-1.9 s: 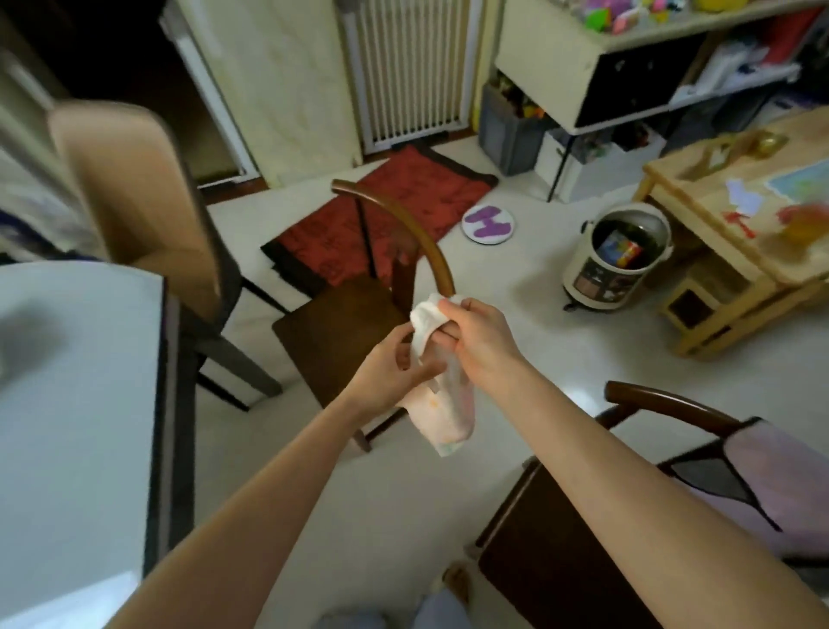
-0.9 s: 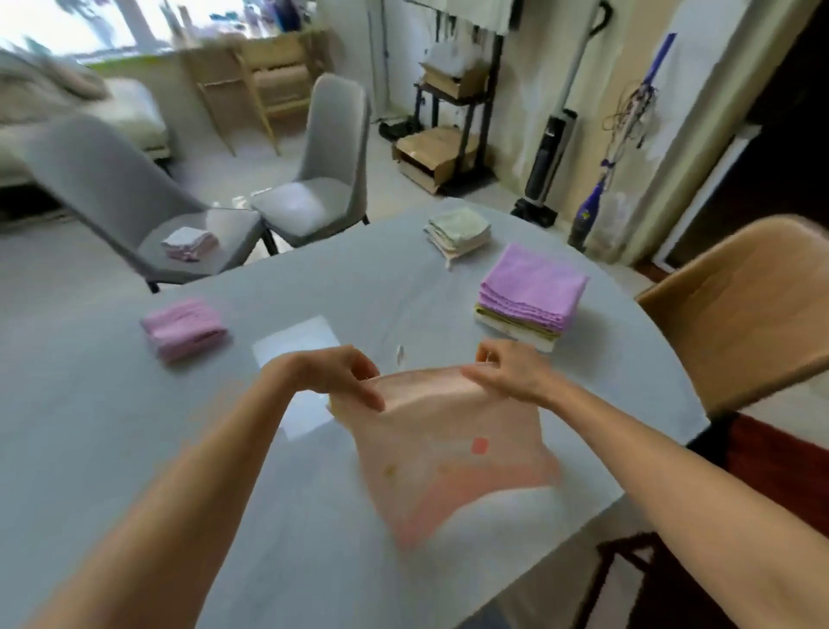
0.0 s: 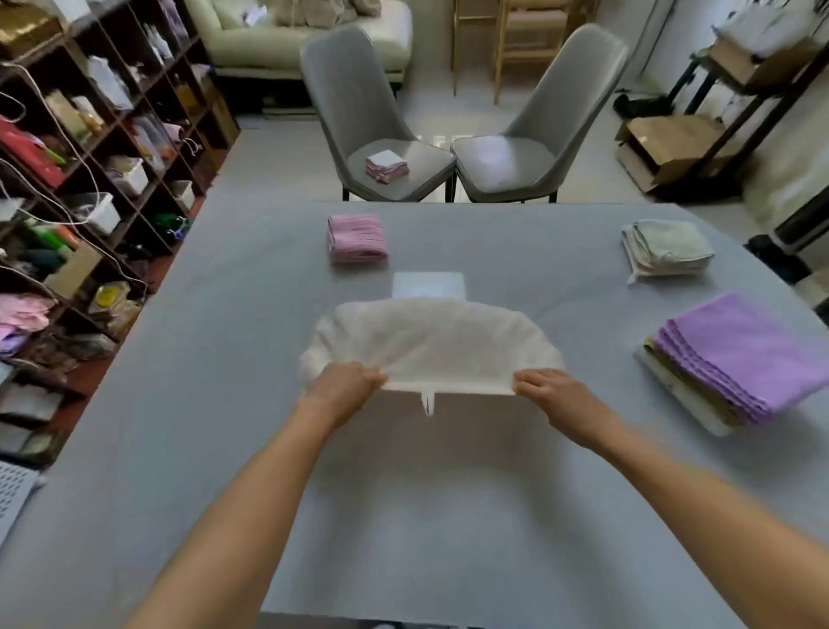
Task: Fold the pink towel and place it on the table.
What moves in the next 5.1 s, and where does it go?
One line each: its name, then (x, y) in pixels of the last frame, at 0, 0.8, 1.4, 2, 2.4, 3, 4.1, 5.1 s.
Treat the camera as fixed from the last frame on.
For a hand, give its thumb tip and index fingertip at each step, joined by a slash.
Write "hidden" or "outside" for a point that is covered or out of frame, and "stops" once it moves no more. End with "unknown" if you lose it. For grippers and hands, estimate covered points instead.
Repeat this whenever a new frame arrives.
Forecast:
peach-pink patterned towel: (431, 345) (428, 434) (456, 432) (433, 420) (405, 430) (391, 444) (444, 364) (522, 430)
left hand: (366, 382)/(382, 378) (559, 459)/(559, 442) (589, 472)/(597, 453) (480, 434)/(474, 443) (350, 468)/(341, 485) (324, 461)/(320, 468) (380, 332)/(381, 328) (459, 368)/(471, 371)
right hand: (550, 399)/(525, 396) (539, 362)/(532, 347) (580, 359)/(579, 360) (486, 341)/(473, 347) (382, 339)/(368, 343) (339, 371)/(325, 370) (523, 321)/(518, 330) (618, 392)/(602, 392)

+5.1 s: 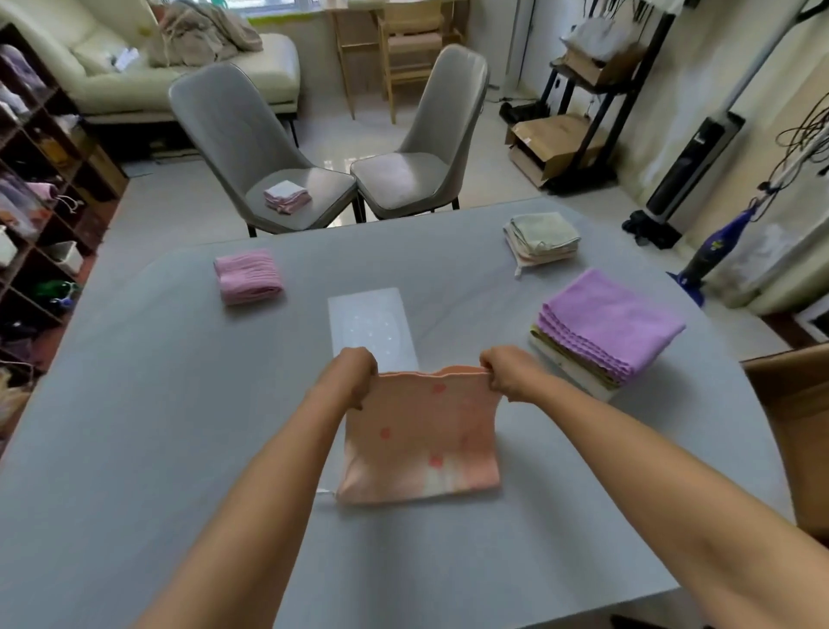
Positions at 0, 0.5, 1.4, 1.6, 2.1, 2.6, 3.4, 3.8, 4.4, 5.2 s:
peach-pink patterned towel: (422, 434) (414, 432) (416, 456) (417, 458) (418, 458) (416, 459) (412, 459) (416, 452) (432, 439) (357, 341)
left hand: (352, 387)/(367, 387) (353, 377)/(351, 378) (341, 504)/(347, 494) (342, 512)/(355, 496) (394, 456)/(405, 433) (402, 470)/(376, 419) (354, 442)/(350, 462) (361, 425)/(357, 434) (387, 405)/(374, 409) (339, 336)/(358, 344)
right hand: (503, 377)/(489, 381) (483, 381)/(478, 379) (502, 466)/(497, 474) (511, 482)/(500, 482) (433, 456)/(420, 431) (444, 453)/(459, 418) (423, 458)/(421, 426) (433, 455)/(437, 418) (460, 443)/(477, 430) (345, 374)/(332, 336)

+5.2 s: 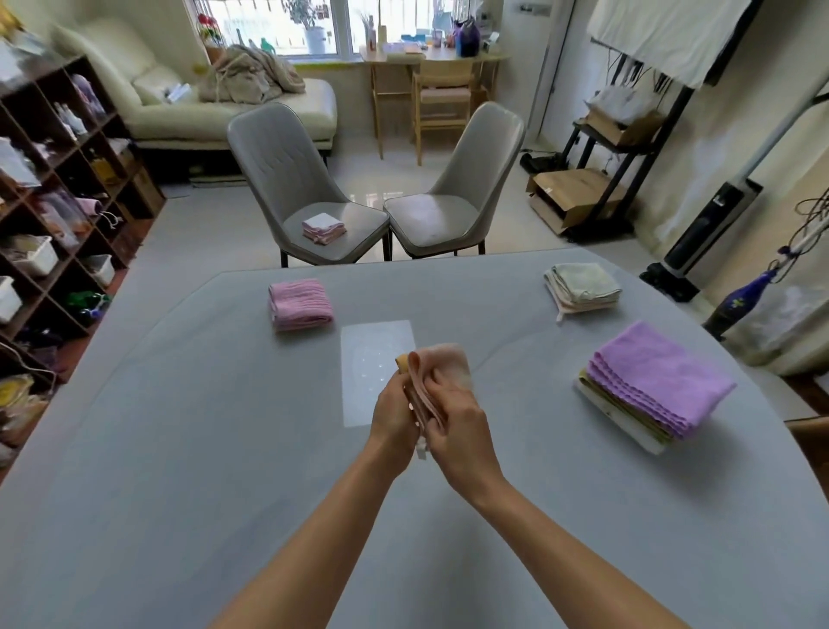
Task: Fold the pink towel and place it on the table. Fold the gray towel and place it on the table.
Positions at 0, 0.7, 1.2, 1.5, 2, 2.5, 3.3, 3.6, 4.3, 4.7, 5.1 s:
peach-pink patterned towel: (438, 376) (480, 307) (566, 255) (561, 245) (550, 253) (581, 247) (583, 276) (582, 284) (589, 272) stops
left hand: (418, 369)/(438, 379) (462, 254)/(477, 263) (541, 226)/(535, 232) (568, 257)/(551, 264) (507, 231)/(511, 243) (558, 225)/(550, 240) (564, 258)/(550, 249) (580, 265)/(564, 256) (596, 272)/(588, 271) (716, 389)/(706, 385) outside
right hand: (426, 407)/(415, 370) (510, 294)/(515, 294) (586, 201)/(590, 208) (585, 240)/(577, 199) (584, 260)/(570, 241) (602, 229)/(591, 209) (595, 265)/(584, 257) (588, 273)/(581, 257) (641, 274)/(636, 277) (803, 467)/(800, 483) outside

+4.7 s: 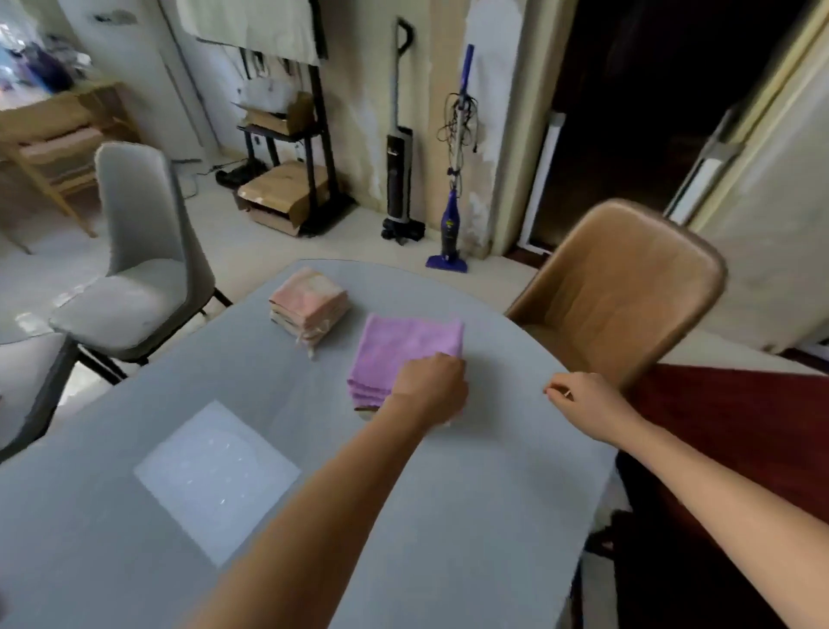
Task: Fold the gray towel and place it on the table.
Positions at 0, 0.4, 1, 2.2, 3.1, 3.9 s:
left hand: (460, 376)/(454, 371) outside unknown
right hand: (548, 391)/(554, 403) outside unknown

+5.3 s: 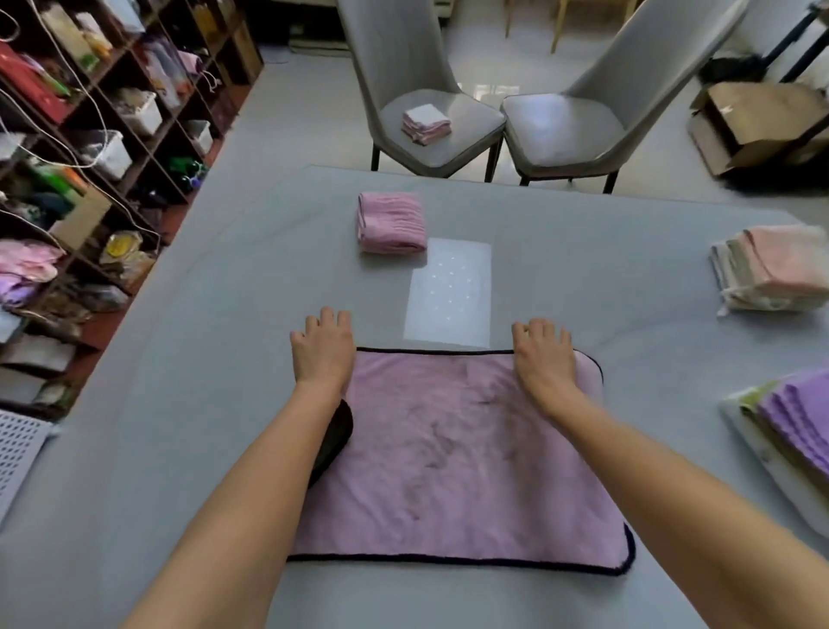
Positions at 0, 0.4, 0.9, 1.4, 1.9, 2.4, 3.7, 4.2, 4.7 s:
gray and lilac towel with black trim: (460, 458) (458, 452) (441, 462) (408, 454) (359, 467) (419, 475) (526, 493) (606, 375) (615, 396)
left hand: (334, 339)/(338, 322) (322, 387)/(312, 369) (321, 421)/(362, 425) (273, 378)/(273, 388) (236, 361)/(255, 365) (432, 355)/(444, 355) (556, 377)/(556, 377) (600, 245)/(601, 253) (531, 367)/(552, 374)
right hand: (536, 359)/(532, 366) (399, 413)/(406, 407) (288, 485)/(310, 492) (250, 504)/(246, 494) (205, 507)/(205, 502) (456, 519)/(454, 517) (636, 498)/(637, 498) (791, 388)/(751, 378) (694, 488)/(667, 457)

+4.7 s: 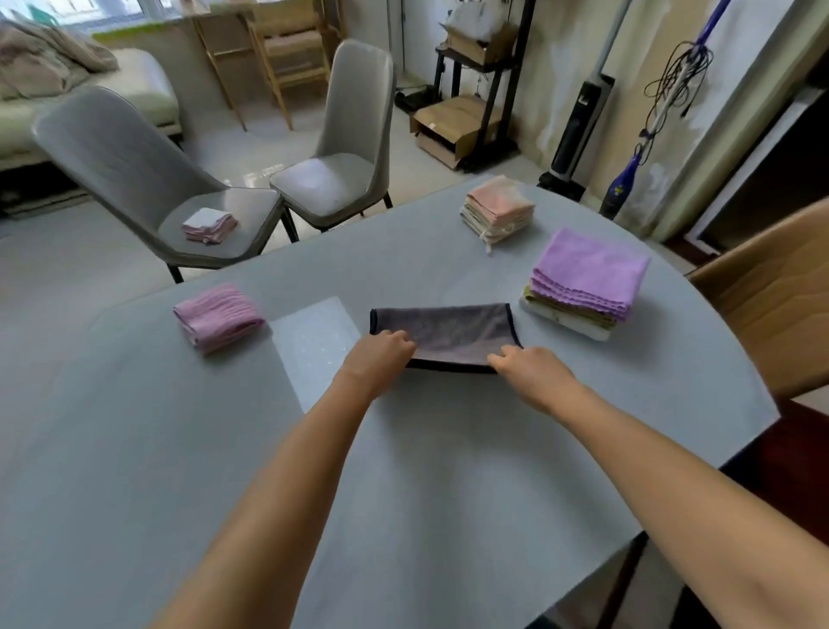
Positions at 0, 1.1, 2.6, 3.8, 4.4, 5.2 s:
gray and lilac towel with black trim: (444, 336) (451, 440) (445, 429) (499, 419) (516, 386) (494, 367)
left hand: (384, 352)/(401, 348) (385, 408)/(376, 416) (367, 411)/(339, 407) (485, 388)/(469, 380) (505, 365)/(500, 348) (447, 332)/(471, 328)
right hand: (515, 360)/(496, 353) (515, 394)/(506, 380) (448, 419)/(446, 391) (507, 414)/(525, 406) (497, 356)/(506, 348) (484, 353)/(482, 288)

